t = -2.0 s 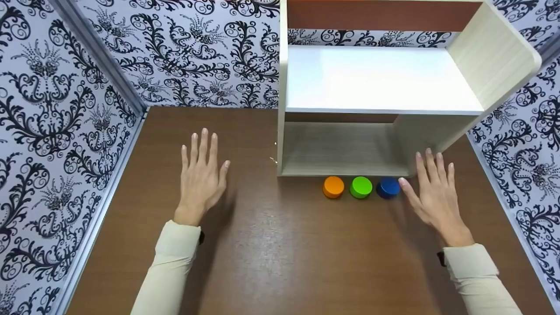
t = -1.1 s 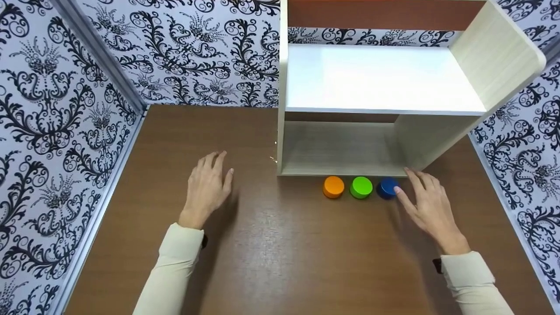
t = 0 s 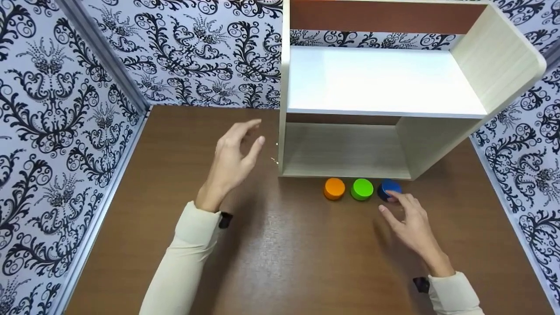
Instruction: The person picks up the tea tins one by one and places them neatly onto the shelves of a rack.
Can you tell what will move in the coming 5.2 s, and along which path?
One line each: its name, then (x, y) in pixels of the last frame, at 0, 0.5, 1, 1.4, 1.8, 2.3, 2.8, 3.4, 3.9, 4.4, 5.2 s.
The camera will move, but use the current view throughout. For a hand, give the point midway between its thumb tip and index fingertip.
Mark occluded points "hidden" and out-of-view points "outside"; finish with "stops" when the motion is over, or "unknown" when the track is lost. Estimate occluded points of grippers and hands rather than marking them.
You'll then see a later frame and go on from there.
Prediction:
left hand: (263, 131) (268, 97) (280, 72) (289, 60) stops
right hand: (385, 202) (378, 206) (374, 210) (373, 211) (372, 212) (373, 210) (381, 205) (395, 193) (396, 193) (393, 192) (390, 192)

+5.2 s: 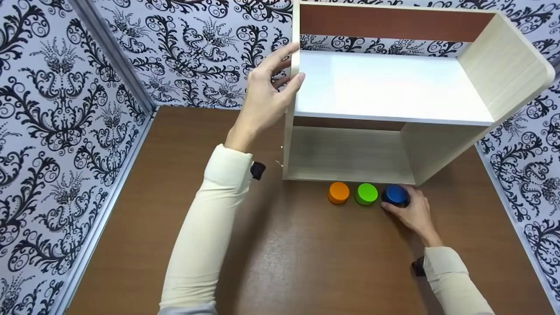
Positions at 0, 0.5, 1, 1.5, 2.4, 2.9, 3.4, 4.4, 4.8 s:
blue round tea tin: (395, 196) (395, 196) (400, 196) (404, 191) (406, 183) (408, 179) (410, 166) (402, 131) (395, 118)
right hand: (394, 197) (395, 197) (400, 197) (402, 194) (402, 187) (404, 182) (405, 169) (396, 135) (390, 123)

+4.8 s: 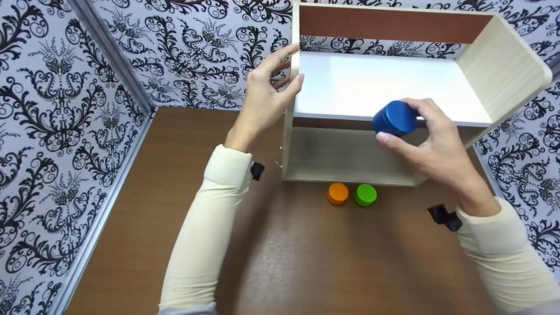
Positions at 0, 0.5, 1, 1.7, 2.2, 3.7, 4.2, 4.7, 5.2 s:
blue round tea tin: (395, 119) (385, 107) (374, 94) (363, 80) (356, 80) (337, 85) stops
right hand: (389, 124) (378, 111) (367, 98) (356, 85) (350, 84) (334, 88) (332, 90) stops

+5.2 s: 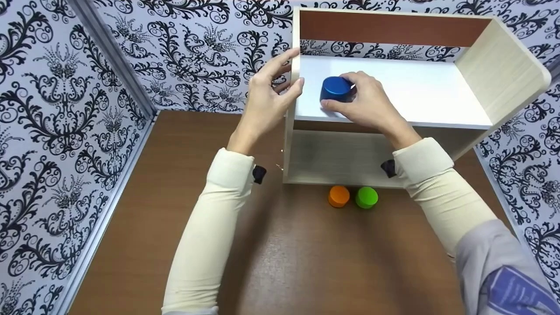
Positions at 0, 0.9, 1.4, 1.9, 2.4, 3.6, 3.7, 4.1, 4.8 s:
right hand: (332, 95) (333, 93) (338, 90) (342, 91) (351, 94) (372, 116) (373, 117) (378, 125) (383, 145)

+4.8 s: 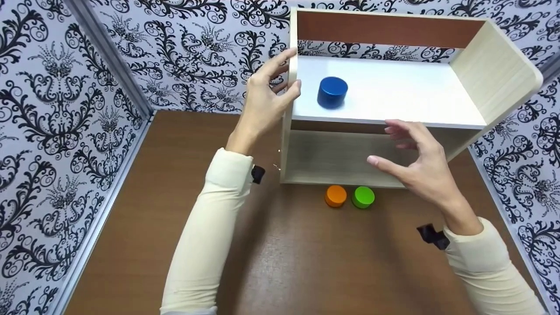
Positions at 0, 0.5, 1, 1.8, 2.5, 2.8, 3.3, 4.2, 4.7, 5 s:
right hand: (380, 144) (383, 152) (383, 160) (383, 171) (382, 180) (382, 183) (378, 188) (373, 195) (368, 197) (365, 198)

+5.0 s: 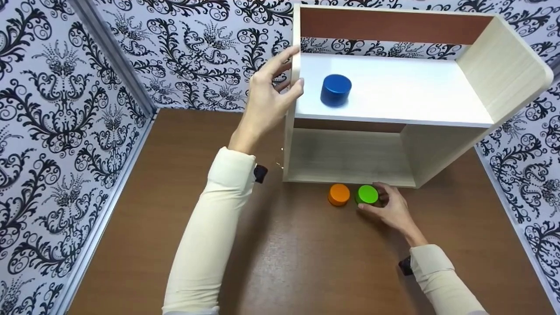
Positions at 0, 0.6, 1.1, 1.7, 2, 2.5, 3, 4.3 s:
green round tea tin: (367, 195) (367, 195) (367, 196) (367, 195) (367, 195) (367, 196) (368, 197) (381, 191)

